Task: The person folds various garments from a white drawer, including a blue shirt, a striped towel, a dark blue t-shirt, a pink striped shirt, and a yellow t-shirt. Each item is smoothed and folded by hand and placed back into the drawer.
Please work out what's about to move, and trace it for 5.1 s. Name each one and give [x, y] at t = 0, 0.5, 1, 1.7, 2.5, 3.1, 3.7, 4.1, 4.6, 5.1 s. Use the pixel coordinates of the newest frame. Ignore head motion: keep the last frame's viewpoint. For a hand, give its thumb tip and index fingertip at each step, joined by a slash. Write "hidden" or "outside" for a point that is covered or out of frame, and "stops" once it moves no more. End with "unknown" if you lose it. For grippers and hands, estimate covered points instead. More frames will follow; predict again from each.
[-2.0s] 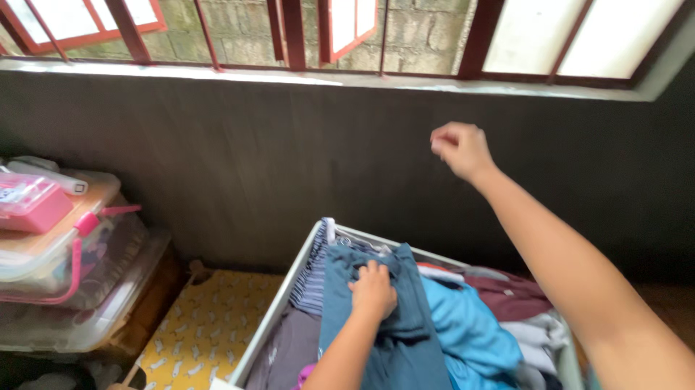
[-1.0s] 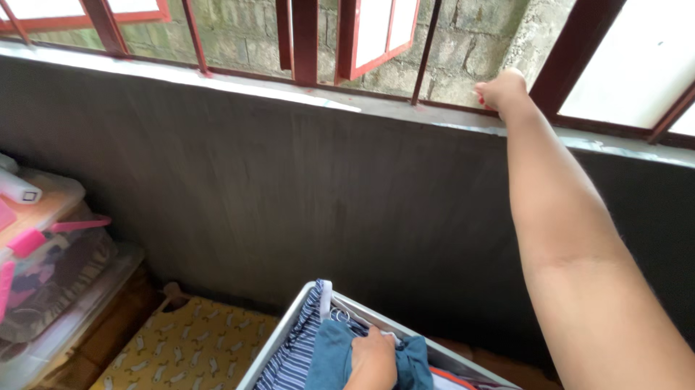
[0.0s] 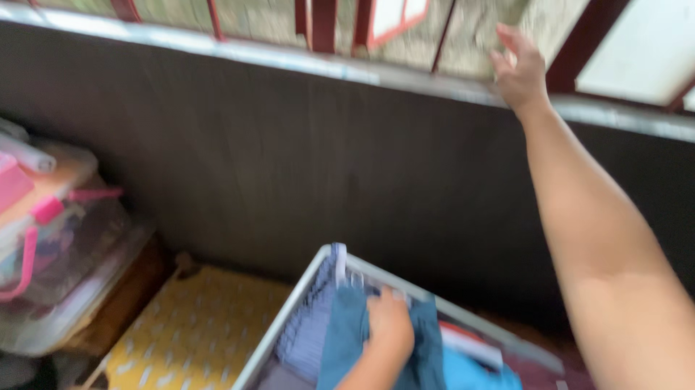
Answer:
dark blue t-shirt: [375, 352] outside outside outside outside outside outside outside outside outside
left hand: [394, 327]/[396, 311] outside/[411, 380] outside outside outside outside outside [253, 306]/[271, 300] outside outside
right hand: [492, 58]/[496, 33] outside outside outside outside outside outside [583, 346]/[557, 322] outside outside

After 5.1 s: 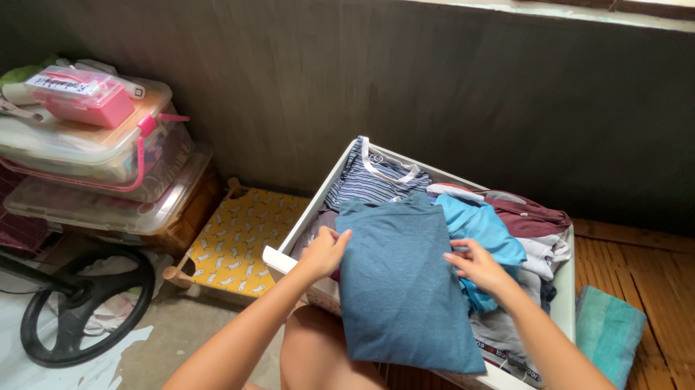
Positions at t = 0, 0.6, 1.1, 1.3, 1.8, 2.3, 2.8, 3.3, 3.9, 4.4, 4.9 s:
dark blue t-shirt: [404, 282] [404, 281] [422, 165] [424, 226] [405, 287] [400, 245] [451, 307] [519, 342] [552, 377] [586, 383] [648, 331]
left hand: [349, 235]/[333, 238] [361, 221]/[342, 205] [363, 129]/[375, 119] [358, 229]/[368, 220] [353, 320]/[362, 292] [361, 229]/[359, 238] [428, 326]/[434, 336] [486, 303]/[461, 277] [534, 320]/[503, 288] [567, 315]/[538, 291] [513, 274]/[505, 249]
right hand: [447, 255]/[450, 245] [432, 230]/[429, 237] [498, 151]/[502, 134] [492, 242]/[468, 220] [464, 324]/[454, 296] [442, 231]/[447, 230] [459, 292]/[438, 290] [497, 334]/[482, 310] [512, 367]/[510, 338] [539, 372]/[530, 348] [629, 333]/[642, 340]

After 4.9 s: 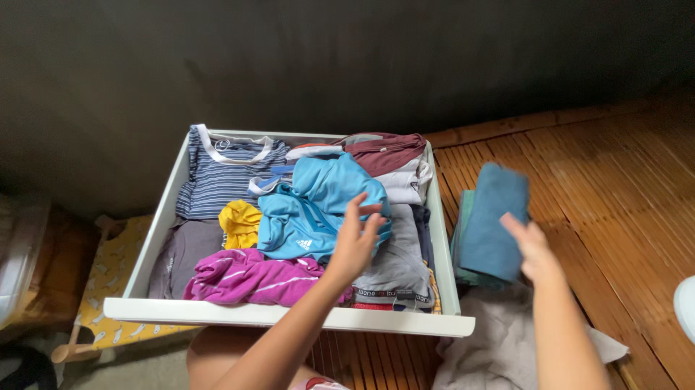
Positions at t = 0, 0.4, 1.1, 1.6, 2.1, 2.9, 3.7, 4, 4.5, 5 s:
dark blue t-shirt: [495, 222] [487, 228] [455, 251] stops
pink shirt with white stripes: [261, 278] [261, 278] [278, 280] [258, 282] [270, 241] [301, 227] [313, 212] [243, 216] [170, 156] [282, 239]
left hand: [376, 218]/[366, 197] [355, 230]/[349, 210] [287, 247]/[281, 230] [246, 305]/[241, 263] [194, 218]/[204, 204] [258, 218]/[243, 200] [308, 244]/[258, 216] [313, 250]/[217, 221] [186, 245]/[160, 207] [230, 277]/[217, 273]
right hand: [498, 223]/[514, 223] [498, 239]/[507, 227] [452, 201]/[457, 188] [286, 306]/[277, 265] [319, 214]/[311, 211] [337, 197]/[330, 182] [322, 160]/[335, 146] [219, 146]/[201, 118] [276, 84]/[256, 48] [325, 223]/[349, 197]

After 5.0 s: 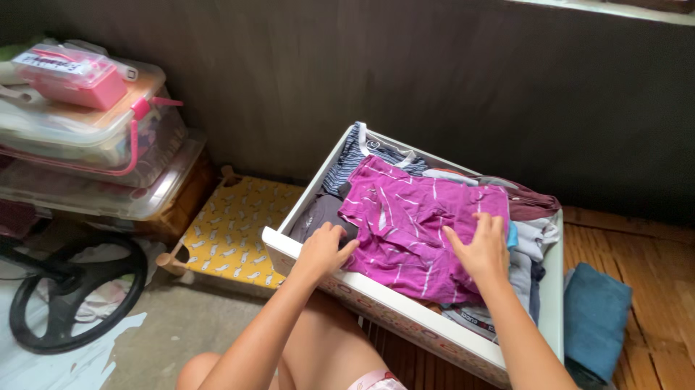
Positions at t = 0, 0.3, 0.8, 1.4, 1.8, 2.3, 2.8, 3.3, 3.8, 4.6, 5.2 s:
pink shirt with white stripes: [418, 230] [420, 227] [442, 236] [435, 232] [440, 233] [481, 246] [466, 236] [456, 231] [455, 232] [447, 224] [444, 223]
left hand: [358, 243]/[344, 235] [357, 240]/[344, 239] [364, 254]/[347, 238] [369, 247]/[357, 235] [375, 236]/[364, 230] [381, 200]/[378, 200] [371, 224]/[368, 221] [362, 231]/[349, 211] [362, 210]/[352, 189] [379, 144]/[382, 144] [384, 155]/[374, 137]
right hand: [450, 234]/[479, 220] [468, 228]/[483, 202] [574, 259]/[581, 241] [481, 249]/[509, 222] [488, 253]/[512, 205] [632, 273]/[649, 249] [420, 236]/[423, 234] [429, 205]/[433, 201] [412, 200]/[412, 183] [424, 165]/[420, 165] [425, 171]/[432, 155]

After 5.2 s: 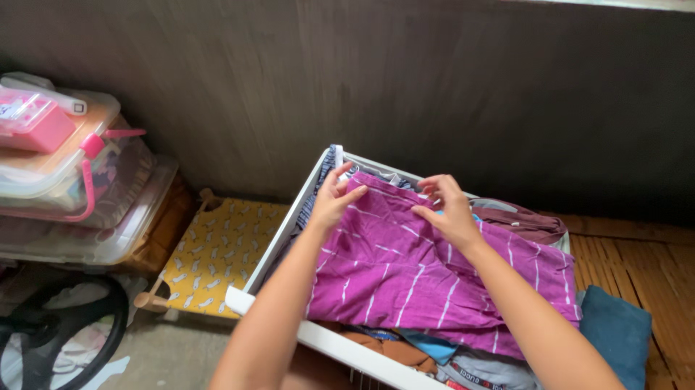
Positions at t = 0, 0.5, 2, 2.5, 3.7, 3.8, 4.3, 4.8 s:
pink shirt with white stripes: [440, 271] [452, 277] [451, 286] [426, 286] [452, 298] [451, 295] [453, 295] [449, 285]
left hand: [364, 193]/[353, 168] [341, 272]/[333, 274] [331, 265]/[333, 254] [342, 184]/[340, 172] [365, 305]/[354, 280] [363, 342]/[344, 311] [343, 307]/[335, 301] [334, 228]/[327, 220]
right hand: [413, 211]/[420, 192] [424, 302]/[410, 292] [379, 279]/[384, 270] [436, 199]/[415, 183] [437, 279]/[426, 272] [453, 319]/[447, 311] [458, 306]/[455, 304] [433, 249]/[441, 229]

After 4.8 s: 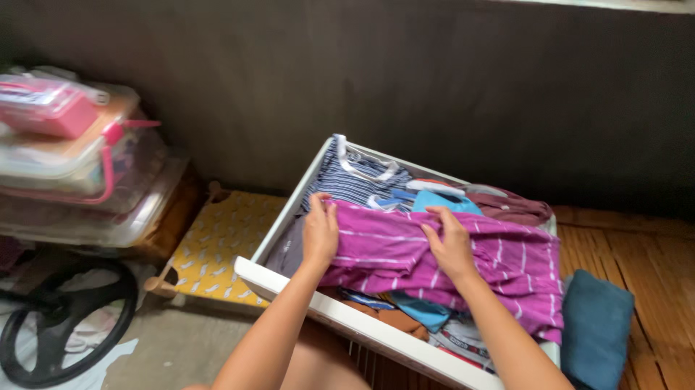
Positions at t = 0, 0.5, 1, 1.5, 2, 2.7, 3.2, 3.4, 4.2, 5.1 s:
pink shirt with white stripes: [434, 258] [435, 264] [426, 263] [478, 273] [416, 254] [382, 259] [397, 260] [389, 257] [420, 244] [431, 175]
left hand: [332, 207]/[325, 201] [420, 303]/[416, 247] [446, 301]/[467, 277] [479, 325]/[492, 292] [323, 212]/[358, 215] [332, 248]/[326, 215] [434, 221]/[434, 199] [460, 224]/[440, 217] [463, 170]/[455, 182] [389, 74]/[386, 48]
right hand: [421, 226]/[427, 208] [570, 295]/[560, 299] [542, 326]/[529, 328] [577, 238]/[569, 234] [395, 214]/[407, 186] [415, 257]/[422, 227] [435, 313]/[474, 279] [440, 321]/[470, 281] [498, 301]/[502, 248] [536, 94]/[519, 61]

